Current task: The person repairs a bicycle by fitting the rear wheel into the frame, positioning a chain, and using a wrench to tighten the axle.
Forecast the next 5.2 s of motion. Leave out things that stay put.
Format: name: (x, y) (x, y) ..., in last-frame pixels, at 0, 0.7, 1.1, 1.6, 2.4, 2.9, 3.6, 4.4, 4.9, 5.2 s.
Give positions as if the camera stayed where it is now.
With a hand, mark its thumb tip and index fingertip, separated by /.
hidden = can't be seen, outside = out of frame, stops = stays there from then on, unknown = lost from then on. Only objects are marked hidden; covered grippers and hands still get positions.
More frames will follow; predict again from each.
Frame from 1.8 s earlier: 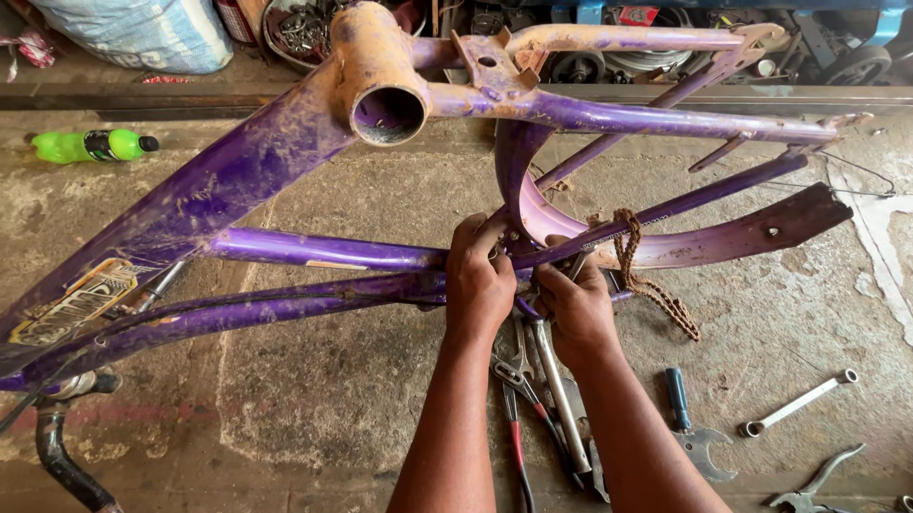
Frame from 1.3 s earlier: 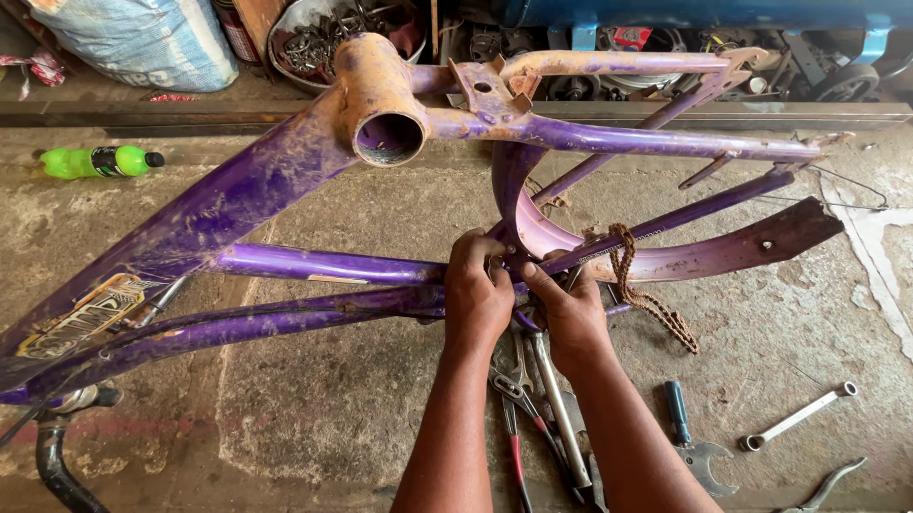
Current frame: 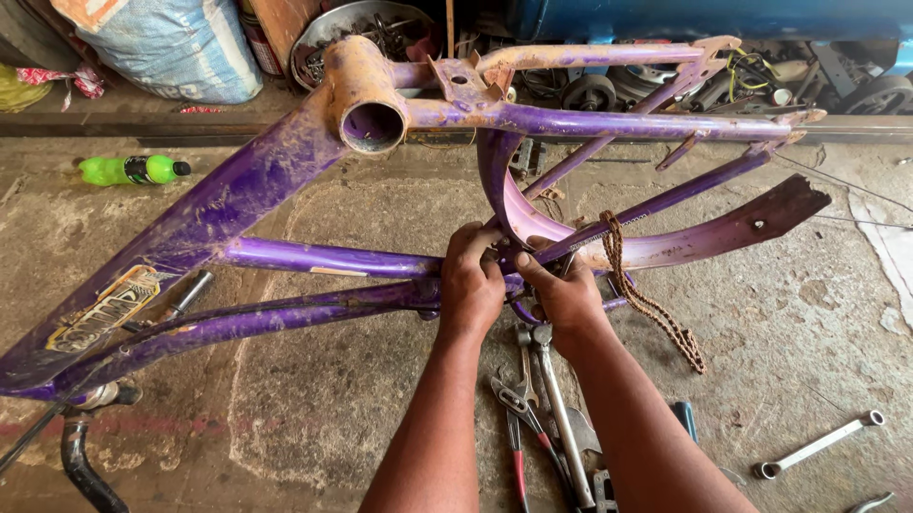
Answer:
left hand: (483, 259)/(493, 232) (486, 257)/(494, 235) (488, 255)/(493, 237) (486, 255)/(495, 231) (486, 256)/(499, 232) (503, 249)/(494, 237) (500, 250)/(496, 238) (505, 243)/(496, 235) (495, 232)/(491, 233) (494, 232)/(489, 232)
right hand: (520, 259)/(532, 245) (519, 258)/(531, 245) (520, 258)/(532, 245) (518, 257)/(531, 244) (519, 258)/(532, 247) (518, 258)/(531, 246) (518, 258)/(531, 245) (519, 259)/(531, 246) (526, 264)/(530, 244) (542, 283)/(547, 270)

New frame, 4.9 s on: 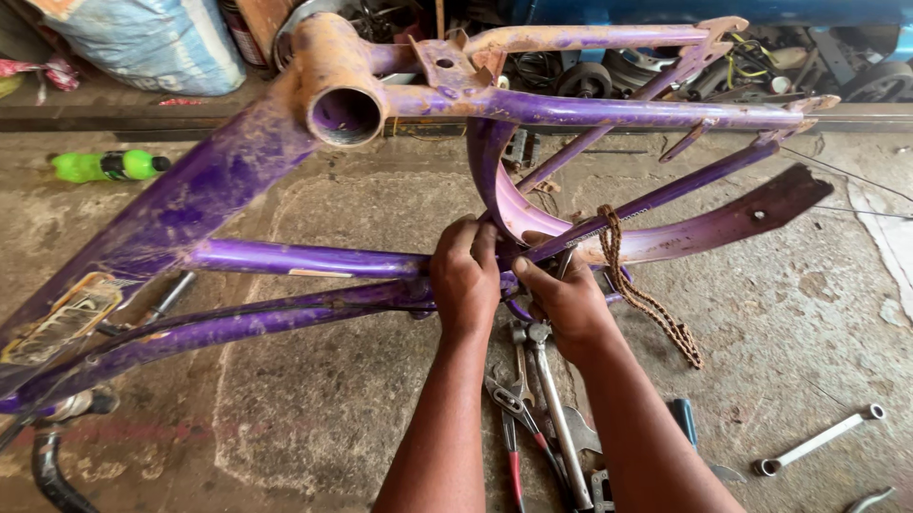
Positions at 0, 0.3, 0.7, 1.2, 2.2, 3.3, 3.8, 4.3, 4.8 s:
rusty brake caliper: (526, 292) (544, 282) (556, 286) (550, 277) (557, 311) (417, 202) (433, 198) (443, 206) (448, 203)
small silver wrench: (565, 264) (576, 262) (594, 277) (568, 261) (592, 349) (457, 307) (474, 309) (486, 307) (492, 299)
left hand: (490, 228)/(487, 229) (489, 229)/(484, 228) (493, 252)/(485, 250) (510, 267)/(509, 269) (482, 284)/(484, 280) (352, 268)/(362, 250) (371, 263)/(376, 263) (389, 270)/(381, 263) (385, 259)/(387, 259)
right hand: (523, 262)/(527, 240) (539, 280)/(545, 267) (543, 289)/(587, 272) (546, 283)/(579, 251) (551, 354)/(555, 325) (439, 329)/(460, 291) (450, 323)/(462, 290) (459, 329)/(463, 292) (465, 322)/(467, 284)

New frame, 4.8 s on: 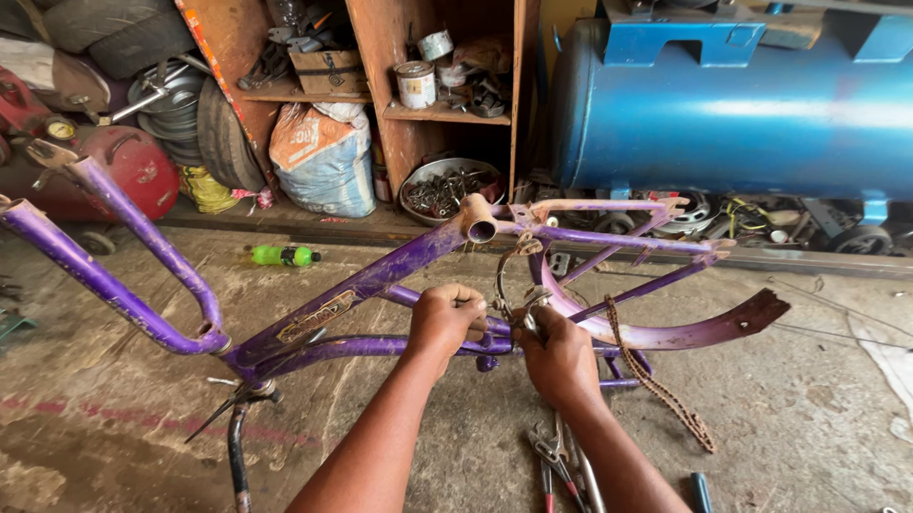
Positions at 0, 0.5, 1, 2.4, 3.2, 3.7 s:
rusty brake caliper: (514, 278) (513, 278) (513, 278) (513, 278) (513, 276) (488, 287)
left hand: (482, 303)/(482, 304) (486, 311)/(483, 306) (482, 299)/(483, 305) (485, 303)/(486, 304) (487, 305)/(482, 311) (534, 325)/(485, 251)
right hand: (518, 330)/(519, 316) (518, 330)/(519, 316) (518, 330)/(520, 315) (518, 330)/(524, 322) (517, 329)/(519, 315) (501, 347)/(506, 327)

